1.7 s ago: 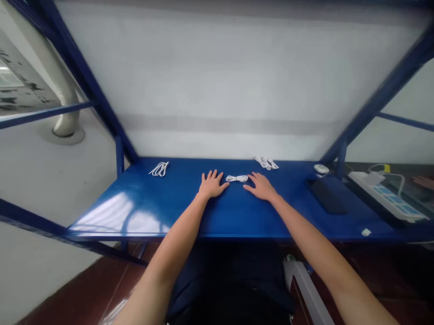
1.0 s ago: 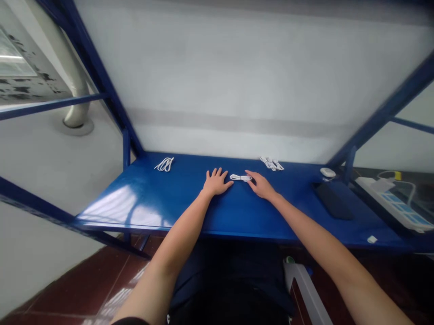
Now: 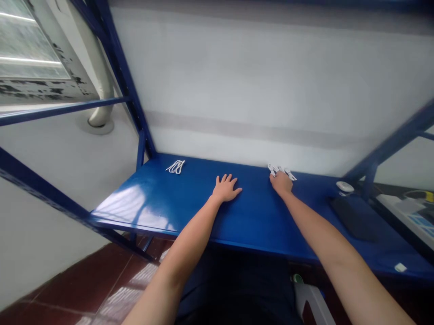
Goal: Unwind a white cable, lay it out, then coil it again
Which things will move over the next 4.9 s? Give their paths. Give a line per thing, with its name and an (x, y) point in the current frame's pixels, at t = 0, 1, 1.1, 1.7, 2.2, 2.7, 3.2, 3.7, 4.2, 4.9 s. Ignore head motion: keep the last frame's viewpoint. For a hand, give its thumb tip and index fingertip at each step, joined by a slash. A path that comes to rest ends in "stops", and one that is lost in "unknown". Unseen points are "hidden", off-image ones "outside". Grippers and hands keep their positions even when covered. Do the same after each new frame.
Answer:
white charging cable: (176, 167) (182, 164) (185, 166) (245, 183) (243, 184) (242, 185) (241, 186) (244, 184) stops
left hand: (242, 188)/(237, 178) (182, 169)/(180, 161) (187, 171)/(186, 163) (243, 184)/(247, 180) (237, 185)/(237, 185) (238, 183)/(235, 189) (239, 187)/(235, 187) (237, 184)/(235, 188) (239, 187)/(238, 185) (237, 183)/(238, 181)
right hand: (272, 174)/(275, 176) (262, 186)/(263, 190) (262, 186)/(263, 190) (262, 184)/(263, 189) (262, 185)/(263, 189) (262, 185)/(264, 190) (253, 189)/(252, 190) (247, 194)/(254, 198) (257, 189)/(255, 188) (250, 192)/(256, 199)

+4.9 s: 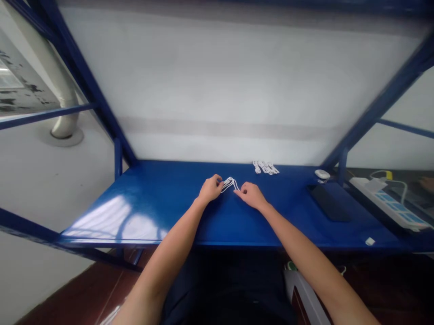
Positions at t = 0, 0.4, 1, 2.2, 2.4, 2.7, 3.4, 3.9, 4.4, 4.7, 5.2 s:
left hand: (222, 183)/(223, 181) (224, 183)/(225, 185) (224, 187)/(224, 190) (221, 181)/(223, 182) (221, 183)/(225, 180) (232, 192)/(231, 186) (224, 183)/(221, 182) (224, 183)/(222, 187) (228, 189)/(226, 188) (229, 193)/(225, 191) (225, 190)/(223, 192)
right hand: (235, 191)/(241, 197) (237, 195)/(240, 198) (238, 195)/(240, 199) (238, 191)/(240, 191) (237, 192)/(240, 192) (243, 191)/(243, 193) (231, 193)/(229, 195) (232, 196)/(226, 195) (236, 192)/(231, 192) stops

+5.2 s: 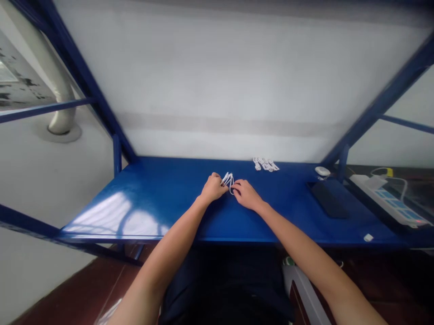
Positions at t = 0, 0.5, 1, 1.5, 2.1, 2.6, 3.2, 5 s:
white charging cable: (228, 181) (227, 181) (232, 184) (232, 177) (238, 180) (240, 186) (237, 187) (217, 187)
left hand: (224, 187)/(223, 189) (226, 189)/(225, 190) (230, 182)/(232, 182) (226, 176)/(228, 178) (236, 184)/(237, 186) (232, 185)/(231, 185) (234, 187)/(230, 191) (103, 180)/(111, 174)
right hand: (234, 190)/(229, 188) (232, 191)/(225, 188) (233, 191)/(230, 181) (239, 180)/(240, 179) (239, 180)/(239, 181) (247, 183)/(247, 187) (243, 184)/(242, 189) (326, 178)/(317, 177)

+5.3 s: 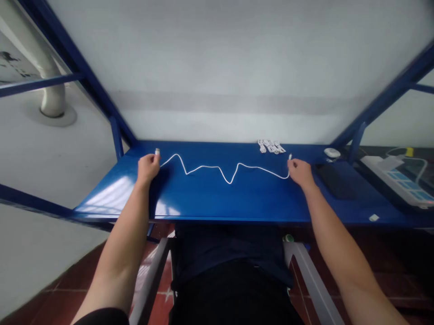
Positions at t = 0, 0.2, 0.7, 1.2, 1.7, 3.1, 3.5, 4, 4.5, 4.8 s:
white charging cable: (222, 172) (222, 171) (222, 173) (224, 175) (219, 177) (222, 171) (226, 170) (234, 168) (232, 177) (231, 179)
left hand: (158, 156)/(159, 161) (174, 161)/(171, 165) (199, 170)/(201, 162) (211, 154)/(214, 162) (217, 157)/(219, 159) (222, 173)/(221, 163) (226, 173)/(229, 163) (231, 176)/(231, 165) stops
right hand: (289, 161)/(287, 168) (275, 170)/(278, 175) (273, 169)/(274, 171) (261, 167)/(260, 165) (225, 176)/(223, 170) (227, 160)/(224, 164) (229, 165)/(226, 164) (247, 175)/(247, 171) (254, 199)/(242, 195) (243, 226)/(229, 208)

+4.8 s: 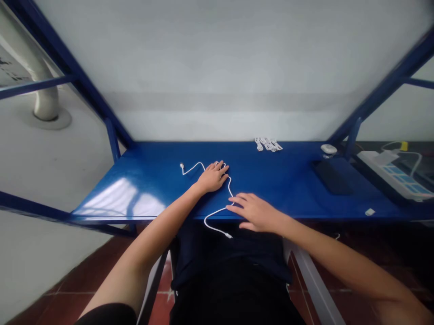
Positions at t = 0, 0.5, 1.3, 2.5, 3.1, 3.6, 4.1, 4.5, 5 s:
white charging cable: (229, 178) (230, 177) (222, 169) (222, 168) (221, 167) (218, 169) (219, 170) (225, 163) (221, 166)
left hand: (228, 175)/(229, 166) (228, 176)/(230, 166) (231, 178)/(231, 168) (217, 165)/(216, 157) (186, 167)/(180, 169) (173, 166)/(171, 171) (162, 164)/(160, 170) (225, 171)/(225, 169) (235, 177)/(236, 178)
right hand: (242, 224)/(227, 207) (232, 202)/(235, 204) (243, 166)/(239, 165) (240, 172)/(242, 172) (253, 156)/(254, 154) (264, 160)/(261, 160) (280, 162)/(277, 162) (271, 164)/(269, 164) (258, 173)/(253, 174)

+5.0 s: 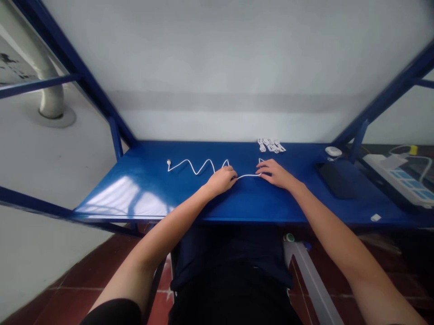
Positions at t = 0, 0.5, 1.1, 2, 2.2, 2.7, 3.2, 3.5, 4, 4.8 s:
left hand: (237, 178)/(237, 179) (235, 178)/(239, 174) (238, 177)/(241, 174) (243, 173)/(255, 170) (243, 173)/(255, 170) (206, 161)/(208, 159) (172, 167)/(167, 167) (160, 169)/(158, 171) (190, 164)/(188, 166) (220, 169)/(221, 174)
right hand: (260, 175)/(255, 175) (249, 163)/(250, 162) (253, 169)/(247, 166) (258, 171)/(262, 170) (265, 172)/(263, 172) (266, 173)/(263, 172) (273, 169)/(271, 168) (274, 169)/(272, 167) (251, 172)/(249, 165) (237, 175)/(233, 170)

